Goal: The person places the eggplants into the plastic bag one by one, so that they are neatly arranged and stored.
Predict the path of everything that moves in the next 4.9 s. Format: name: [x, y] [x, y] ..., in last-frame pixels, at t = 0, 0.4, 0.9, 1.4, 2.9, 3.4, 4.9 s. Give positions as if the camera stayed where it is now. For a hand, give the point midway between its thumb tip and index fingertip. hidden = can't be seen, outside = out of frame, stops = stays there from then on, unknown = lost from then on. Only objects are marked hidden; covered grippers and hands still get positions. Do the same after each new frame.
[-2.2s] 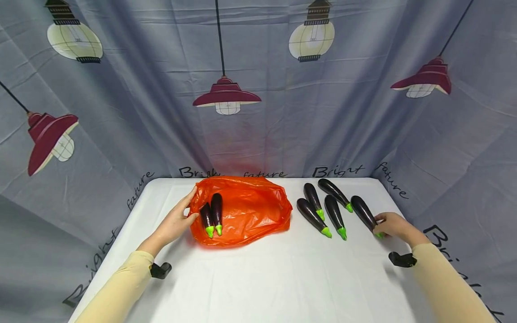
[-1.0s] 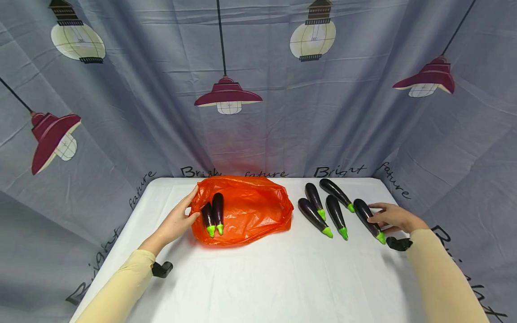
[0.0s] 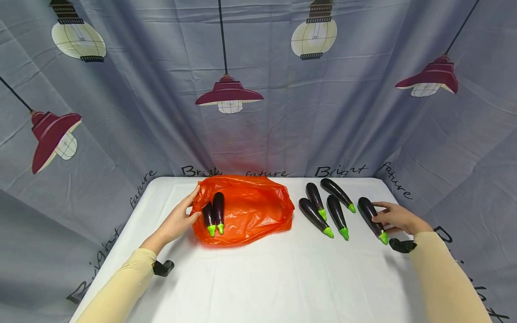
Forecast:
dark purple eggplant with green stem: [372, 219] [372, 209] [353, 198] [330, 196] [253, 217] [241, 211] [229, 210]
right hand: [379, 213] [380, 203] [362, 195] [340, 192] [259, 212] [247, 205] [236, 204]

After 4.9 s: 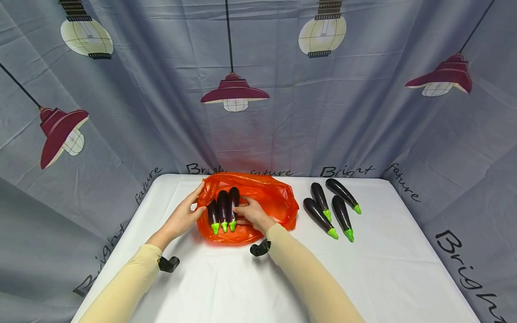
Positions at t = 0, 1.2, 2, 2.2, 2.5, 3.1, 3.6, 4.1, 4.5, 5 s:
right hand: [240, 202] [245, 204] [259, 206] [266, 207] [279, 204] [296, 201] [305, 201] [319, 200] [331, 198] [345, 195]

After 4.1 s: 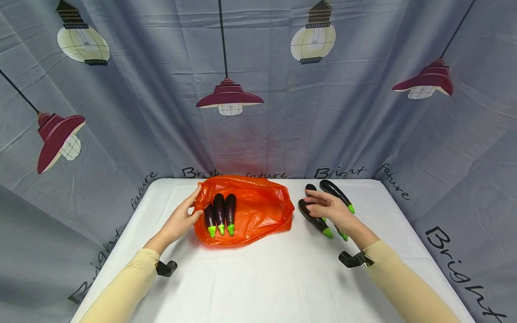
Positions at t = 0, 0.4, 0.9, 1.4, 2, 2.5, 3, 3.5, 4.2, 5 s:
dark purple eggplant with green stem: [342, 231] [342, 231] [342, 231] [342, 231] [342, 231] [342, 231] [335, 212] stops
right hand: [313, 200] [325, 197] [339, 195] [350, 192] [351, 197] [346, 208] [347, 210] stops

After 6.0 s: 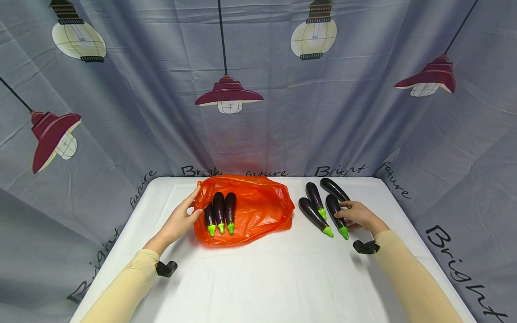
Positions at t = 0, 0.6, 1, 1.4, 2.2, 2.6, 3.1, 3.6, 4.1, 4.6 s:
dark purple eggplant with green stem: [337, 215] [339, 207] [336, 204] [323, 201] [302, 200] [291, 202] [276, 205] [263, 210] [254, 213] [247, 212]
right hand: [345, 210] [347, 204] [343, 199] [331, 196] [310, 195] [298, 197] [283, 200] [269, 205] [260, 208] [253, 207]

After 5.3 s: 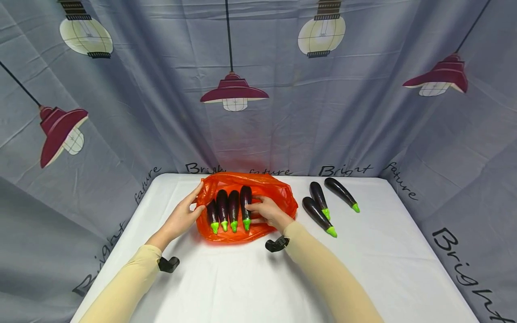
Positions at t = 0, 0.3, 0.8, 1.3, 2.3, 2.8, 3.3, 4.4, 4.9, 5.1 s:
right hand: [252, 202] [250, 202] [250, 203] [255, 203] [261, 207] [269, 208] [280, 215] [335, 196] [348, 190] [353, 188]

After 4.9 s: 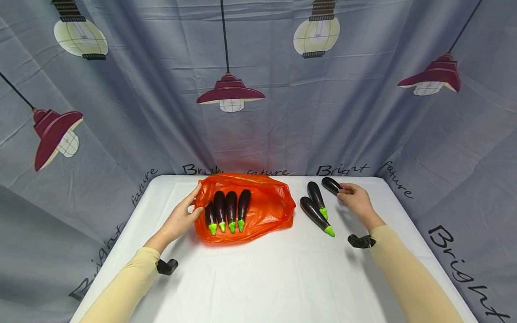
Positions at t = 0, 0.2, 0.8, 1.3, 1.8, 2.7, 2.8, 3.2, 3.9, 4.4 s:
dark purple eggplant with green stem: [335, 188] [335, 188] [340, 192] [339, 191] [341, 199] [346, 214] stops
right hand: [345, 190] [349, 188] [354, 195] [355, 198] [356, 206] [358, 217] [357, 214] [352, 209] stops

